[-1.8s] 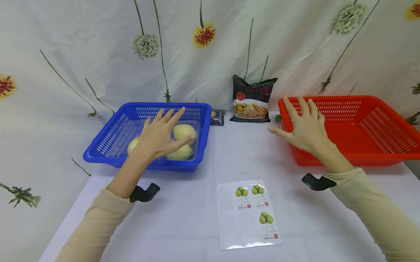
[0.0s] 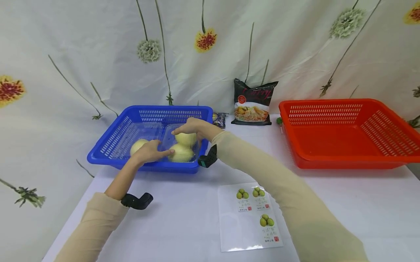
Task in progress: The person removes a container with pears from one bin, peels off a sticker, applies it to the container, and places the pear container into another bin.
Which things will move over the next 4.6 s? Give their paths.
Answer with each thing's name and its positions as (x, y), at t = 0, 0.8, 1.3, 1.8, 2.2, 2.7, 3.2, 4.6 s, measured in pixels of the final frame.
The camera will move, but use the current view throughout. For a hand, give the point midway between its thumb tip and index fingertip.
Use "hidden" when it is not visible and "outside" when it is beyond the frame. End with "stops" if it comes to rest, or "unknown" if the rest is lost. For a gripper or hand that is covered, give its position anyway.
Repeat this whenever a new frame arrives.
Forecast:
clear container with two pears: (184, 145) (177, 134) (184, 127) (200, 125) (218, 126) (237, 132) (246, 141) (246, 149)
left hand: (159, 147) (152, 136) (157, 128) (174, 126) (192, 128) (212, 135) (222, 144) (221, 153)
right hand: (173, 126) (178, 117) (191, 113) (209, 112) (226, 115) (245, 123) (254, 132) (253, 138)

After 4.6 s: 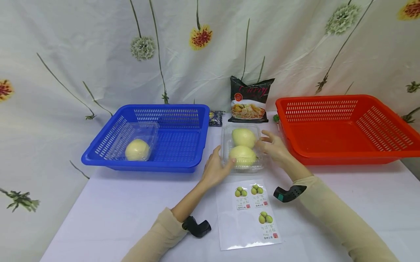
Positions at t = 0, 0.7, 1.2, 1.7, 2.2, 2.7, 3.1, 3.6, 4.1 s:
left hand: (218, 152) (220, 163) (216, 161) (210, 147) (214, 141) (216, 140) (215, 140) (216, 148) (228, 172)
right hand: (250, 136) (247, 126) (248, 127) (255, 134) (257, 145) (259, 146) (259, 145) (261, 149) (262, 164)

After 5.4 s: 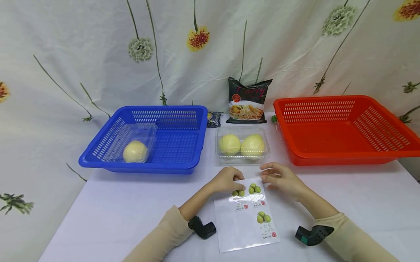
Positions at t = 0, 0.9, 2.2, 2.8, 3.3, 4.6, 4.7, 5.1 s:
pear label sticker: (257, 195) (255, 186) (254, 182) (253, 180) (249, 160) (244, 137) stops
white sticker sheet: (245, 215) (245, 208) (243, 205) (243, 210) (247, 213) stops
left hand: (236, 186) (234, 177) (231, 175) (235, 176) (234, 153) (231, 139) stops
right hand: (252, 173) (247, 178) (246, 184) (246, 173) (245, 153) (239, 139) stops

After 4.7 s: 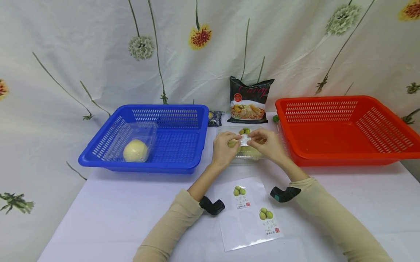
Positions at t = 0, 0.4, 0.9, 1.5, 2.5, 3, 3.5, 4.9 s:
left hand: (232, 139) (232, 140) (232, 141) (232, 143) (232, 138) (231, 137) (230, 137) (220, 136)
right hand: (240, 139) (240, 140) (239, 142) (239, 144) (236, 141) (236, 140) (237, 140) (248, 163)

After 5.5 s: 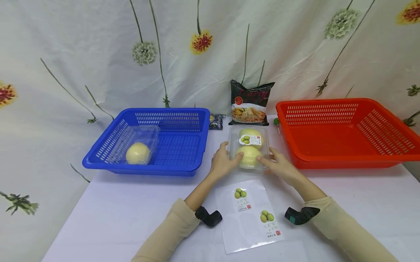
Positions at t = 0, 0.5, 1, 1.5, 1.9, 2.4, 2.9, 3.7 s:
clear container with two pears: (249, 148) (249, 148) (250, 143) (255, 131) (266, 127) (282, 123) (298, 121) (314, 120)
pear label sticker: (250, 140) (250, 140) (251, 134) (257, 122) (269, 116) (286, 112) (301, 110) (318, 108)
left hand: (226, 147) (227, 151) (227, 146) (232, 139) (244, 135) (260, 130) (275, 128) (294, 129)
right hand: (254, 152) (255, 152) (257, 147) (263, 133) (277, 126) (293, 122) (311, 121) (329, 117)

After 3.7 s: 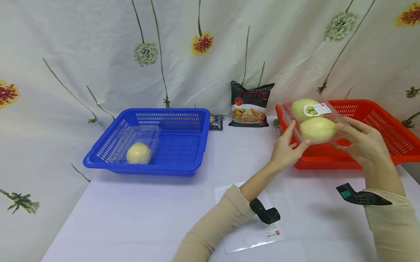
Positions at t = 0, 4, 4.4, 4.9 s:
clear container with two pears: (313, 121) (357, 138) stops
pear label sticker: (317, 109) (362, 130) stops
left hand: (294, 130) (342, 129) (329, 129) (297, 129)

